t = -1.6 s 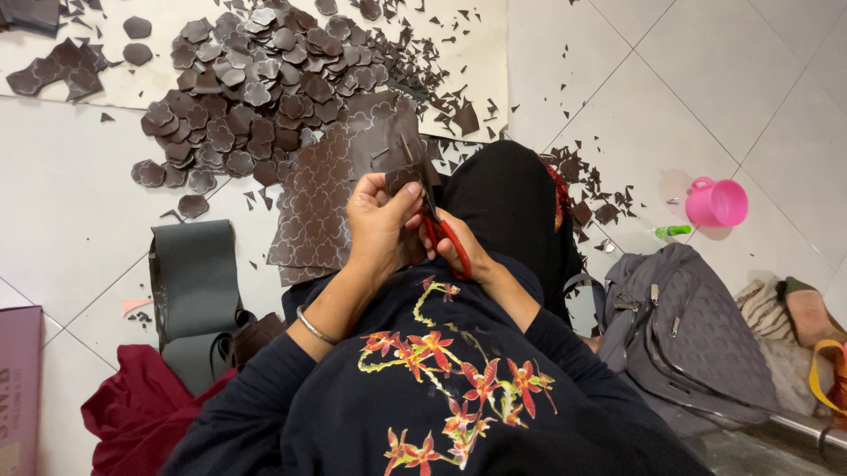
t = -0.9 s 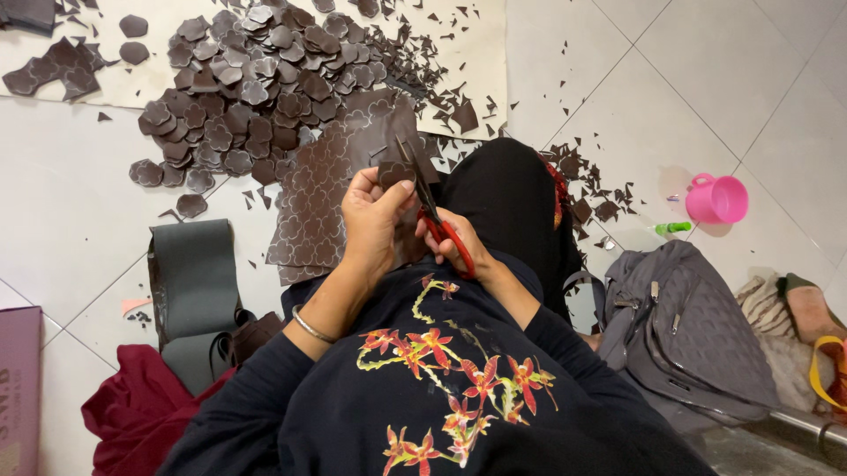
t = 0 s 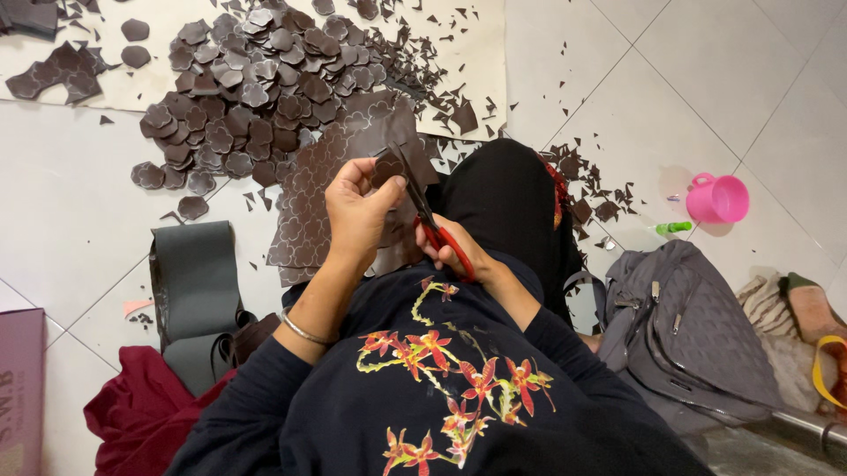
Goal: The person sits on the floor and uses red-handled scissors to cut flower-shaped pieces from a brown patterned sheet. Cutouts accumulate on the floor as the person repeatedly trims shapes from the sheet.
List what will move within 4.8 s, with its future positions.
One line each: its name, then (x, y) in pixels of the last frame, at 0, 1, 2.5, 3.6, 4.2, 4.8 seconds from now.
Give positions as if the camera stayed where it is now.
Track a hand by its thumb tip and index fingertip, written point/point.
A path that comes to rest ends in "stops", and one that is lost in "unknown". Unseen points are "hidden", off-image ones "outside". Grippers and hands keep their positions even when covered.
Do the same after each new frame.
left hand: (400, 179)/(388, 166) (410, 183)/(396, 173) (397, 179)/(392, 175) (405, 180)/(398, 180) (404, 182)/(398, 181) (387, 186)/(381, 183)
right hand: (450, 251)/(421, 243) (457, 245)/(427, 244) (447, 247)/(411, 238) (451, 245)/(431, 245) (451, 244)/(435, 245) (444, 247)/(440, 250)

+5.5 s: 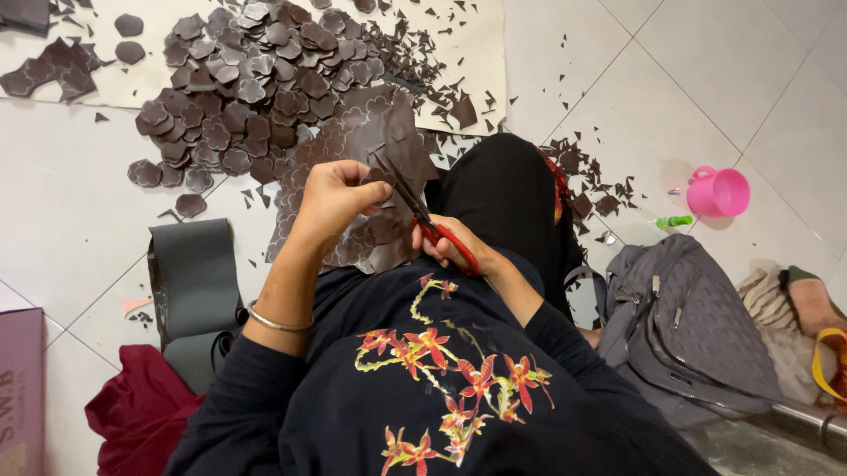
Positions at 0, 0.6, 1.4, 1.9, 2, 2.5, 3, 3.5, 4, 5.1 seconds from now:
red-handled scissors: (420, 212) (432, 193) (459, 178) (444, 189) (435, 194) (419, 210) (421, 211) (422, 211) (425, 204) (421, 211)
small brown flower cutout: (379, 178) (385, 177) (429, 199) (404, 197) (397, 196) (384, 181) (386, 179) (387, 178) (381, 178) (381, 181)
left hand: (386, 188)/(383, 184) (379, 183)/(395, 171) (431, 206)/(429, 192) (400, 188)/(402, 177) (397, 184)/(399, 170) (393, 181)/(383, 158) (395, 182)/(381, 159) (395, 182)/(382, 158) (390, 176)/(383, 165) (388, 180)/(375, 172)
right hand: (444, 243)/(420, 245) (447, 216)/(417, 224) (436, 203)/(441, 215) (434, 211)/(423, 215) (432, 216)/(414, 215) (428, 242)/(406, 230) (446, 239)/(418, 243) (445, 242)/(428, 246) (447, 231)/(415, 236) (442, 242)/(421, 245)

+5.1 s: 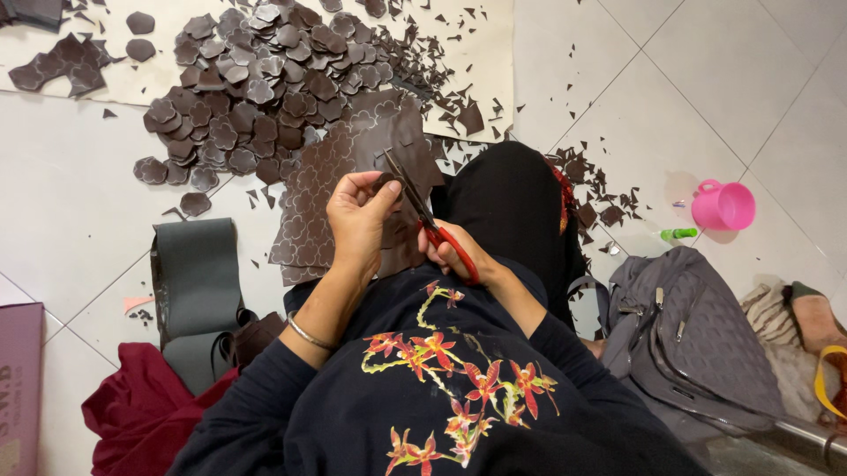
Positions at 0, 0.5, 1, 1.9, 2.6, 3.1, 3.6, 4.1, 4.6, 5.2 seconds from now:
red-handled scissors: (425, 216) (428, 211) (431, 206) (438, 203) (502, 186) (514, 200) (494, 183) (424, 208) (425, 215) (417, 223)
brown flower-patterned sheet: (396, 156) (396, 156) (396, 156) (391, 186) (469, 168) (474, 181) (392, 167) (346, 147) (343, 149) (329, 142)
left hand: (394, 184)/(381, 175) (393, 183)/(380, 175) (379, 179)/(375, 159) (389, 198)/(338, 161) (458, 237)/(461, 203) (433, 221)/(426, 209) (405, 188)/(410, 183) (384, 177)/(378, 155) (366, 187)/(362, 156) (367, 177)/(359, 149)
right hand: (445, 247)/(424, 249) (446, 238)/(427, 244) (444, 226)/(421, 238) (453, 215)/(425, 234) (457, 206)/(452, 181) (481, 200)/(465, 183) (471, 188)/(455, 182) (439, 241)/(402, 222) (444, 248)/(408, 233) (442, 260)/(403, 241)

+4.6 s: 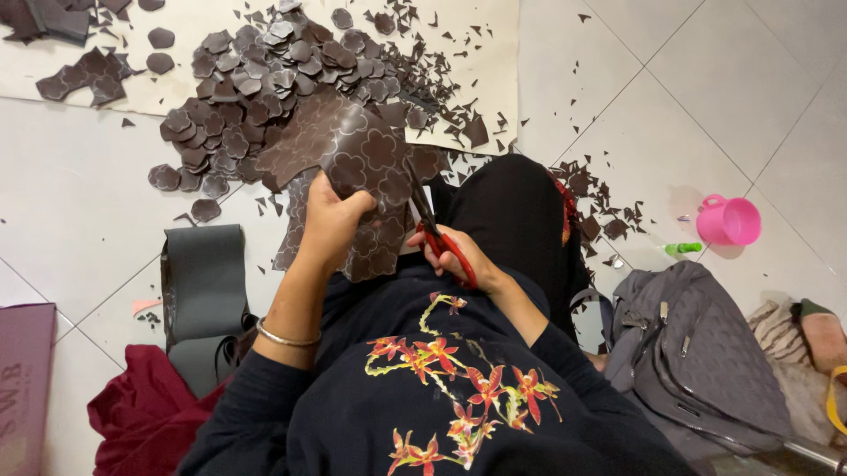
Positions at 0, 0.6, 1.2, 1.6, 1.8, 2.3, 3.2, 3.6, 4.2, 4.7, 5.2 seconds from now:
red-handled scissors: (429, 225) (421, 233) (427, 230) (430, 232) (430, 233) (431, 235) (436, 231) (466, 254) (488, 293) (491, 302) (485, 287)
brown flower-patterned sheet: (349, 159) (337, 152) (348, 156) (359, 157) (362, 158) (362, 162) (392, 158) (439, 181) (458, 216) (466, 227) (459, 218)
left hand: (371, 196)/(369, 166) (373, 187)/(365, 160) (393, 191)/(380, 168) (397, 193)/(383, 166) (396, 195)/(382, 164) (395, 200)/(383, 164) (392, 187)/(358, 174) (412, 206)/(395, 180) (439, 257)/(435, 195) (448, 276)/(442, 190) (448, 259)/(421, 167)
right hand: (447, 258)/(412, 243) (444, 270)/(407, 251) (451, 263)/(420, 256) (456, 266)/(435, 263) (456, 267)/(436, 264) (453, 269)/(439, 267) (451, 260)/(443, 265) (457, 290)/(458, 275) (504, 344)/(480, 314) (512, 353)/(478, 307) (511, 336)/(466, 306)

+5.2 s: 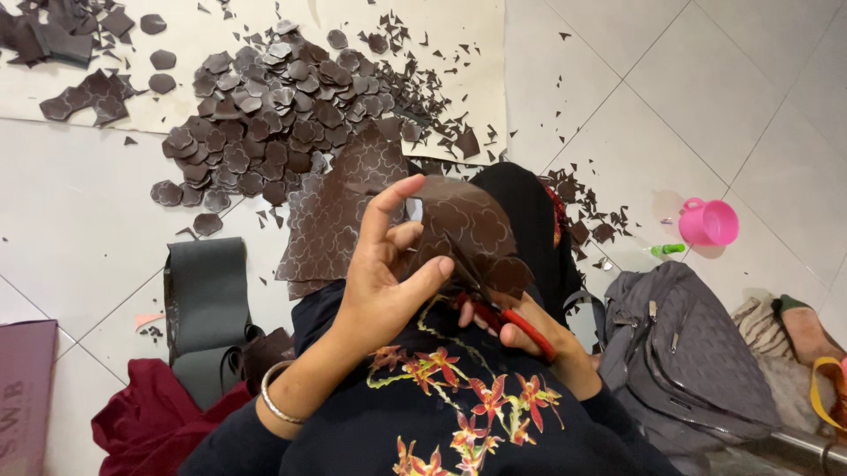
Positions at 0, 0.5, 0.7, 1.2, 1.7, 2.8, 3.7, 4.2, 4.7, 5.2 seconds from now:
red-handled scissors: (482, 291) (476, 292) (471, 291) (467, 290) (466, 288) (481, 281) (486, 281) (546, 217) (559, 191) (546, 197)
brown flower-patterned sheet: (457, 225) (456, 220) (458, 224) (455, 219) (455, 219) (459, 219) (446, 208) (443, 191) (460, 195) (430, 191)
left hand: (447, 264)/(419, 177) (436, 267)/(392, 153) (434, 264)/(385, 146) (432, 263)/(383, 151) (432, 270)/(388, 155) (432, 278)/(423, 156) (419, 261)/(410, 148) (426, 233)/(390, 161) (408, 227)/(423, 193) (418, 241)/(388, 181)
right hand: (510, 336)/(464, 311) (506, 332)/(458, 315) (505, 331)/(458, 319) (497, 329)/(451, 319) (494, 333)/(471, 322) (514, 321)/(464, 286) (542, 334)/(463, 296) (513, 258)/(504, 227) (491, 215)/(508, 203) (481, 219)/(500, 207)

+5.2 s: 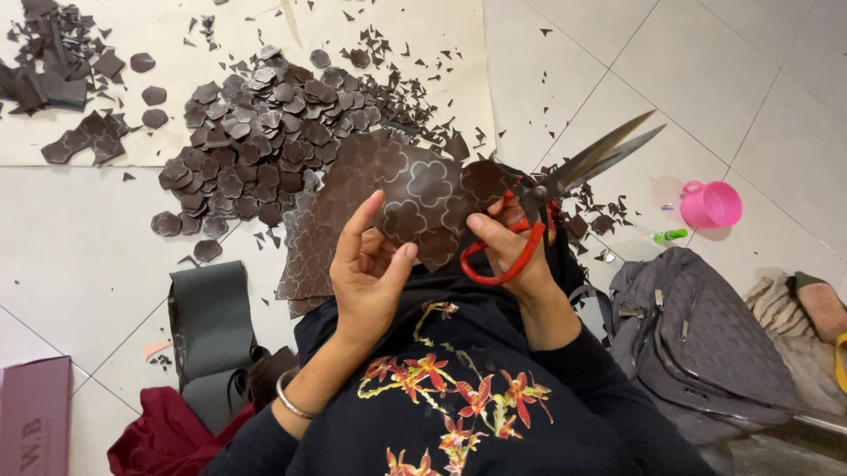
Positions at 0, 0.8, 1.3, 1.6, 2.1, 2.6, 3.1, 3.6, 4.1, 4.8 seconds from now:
red-handled scissors: (537, 194) (494, 225) (443, 264) (436, 264) (431, 265) (426, 261) (423, 261) stops
brown flower-patterned sheet: (421, 198) (380, 177) (343, 156) (346, 151) stops
left hand: (412, 249)/(378, 193) (382, 226)/(371, 191) (368, 207)/(344, 175) (374, 207)/(351, 175) (376, 202)/(352, 170) stops
right hand: (475, 222)/(492, 209) (474, 249)/(468, 252) (446, 300)/(454, 293) (435, 294)/(445, 294) (423, 287)/(431, 291) (422, 290)/(431, 292) (411, 282)/(424, 284) (414, 285)/(426, 287) (414, 283)/(422, 289) (412, 276)/(410, 284)

